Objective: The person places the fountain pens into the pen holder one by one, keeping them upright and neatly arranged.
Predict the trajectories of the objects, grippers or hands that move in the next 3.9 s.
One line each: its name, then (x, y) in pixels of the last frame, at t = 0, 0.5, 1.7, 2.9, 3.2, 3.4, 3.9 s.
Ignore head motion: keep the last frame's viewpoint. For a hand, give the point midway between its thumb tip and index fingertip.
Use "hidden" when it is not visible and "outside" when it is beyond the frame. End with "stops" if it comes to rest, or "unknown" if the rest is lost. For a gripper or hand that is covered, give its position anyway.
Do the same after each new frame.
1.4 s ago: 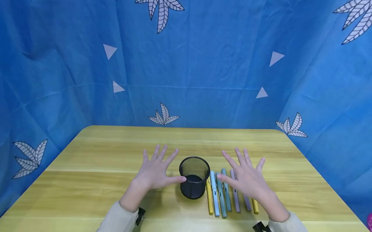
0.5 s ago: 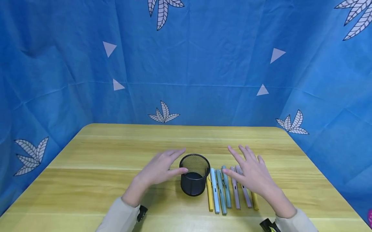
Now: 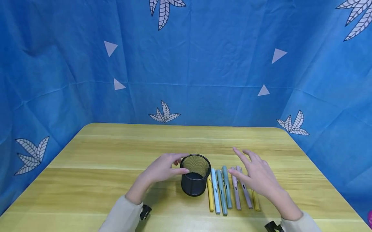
yellow fountain pen: (255, 196) (255, 196) (255, 196) (251, 189) stops
right hand: (232, 157) (238, 158) (253, 164) (249, 171) stops

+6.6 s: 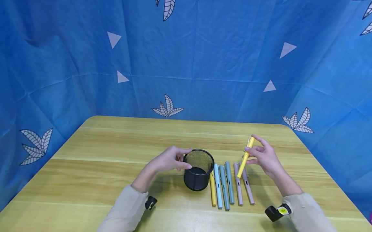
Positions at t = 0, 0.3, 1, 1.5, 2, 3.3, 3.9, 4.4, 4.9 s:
yellow fountain pen: (245, 157) (241, 152) (227, 147) (211, 150) (202, 157) (199, 163) (197, 165) stops
right hand: (249, 140) (246, 135) (236, 131) (219, 134) (208, 141) (199, 148) stops

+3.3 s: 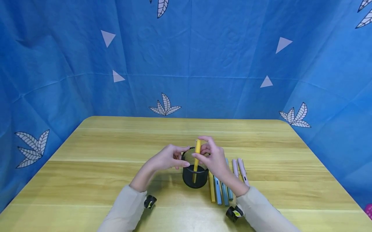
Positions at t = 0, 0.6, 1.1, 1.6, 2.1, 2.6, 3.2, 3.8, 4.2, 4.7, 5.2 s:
right hand: (196, 146) (195, 148) (194, 148) (195, 149) (197, 149) (201, 150) (209, 151) (215, 152) (220, 152) (230, 152) (235, 155)

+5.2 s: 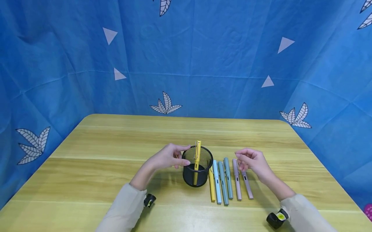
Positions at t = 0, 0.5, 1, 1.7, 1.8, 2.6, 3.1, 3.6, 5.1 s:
right hand: (236, 154) (240, 158) (242, 159) (241, 161) stops

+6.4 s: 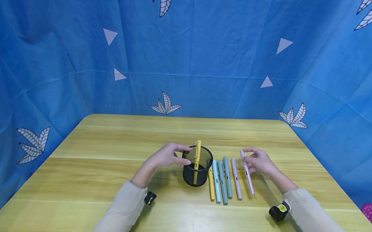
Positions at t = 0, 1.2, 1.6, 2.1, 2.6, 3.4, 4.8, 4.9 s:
lilac fountain pen: (248, 173) (239, 158) (236, 156) (232, 149) (226, 147) (217, 148) (204, 153) (204, 154)
right hand: (243, 154) (240, 140) (239, 139) (238, 135) (233, 134) (224, 136) (210, 138) (210, 139)

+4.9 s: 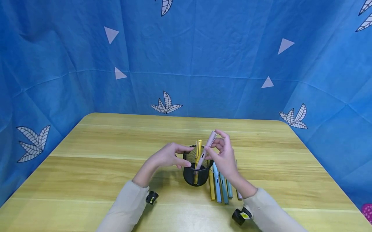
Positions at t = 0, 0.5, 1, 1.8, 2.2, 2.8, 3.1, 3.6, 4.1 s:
lilac fountain pen: (205, 153) (204, 155) (198, 157) (197, 163) stops
right hand: (211, 139) (209, 140) (206, 144) (204, 146) (207, 145) (214, 142) (217, 144) (223, 147) (230, 149)

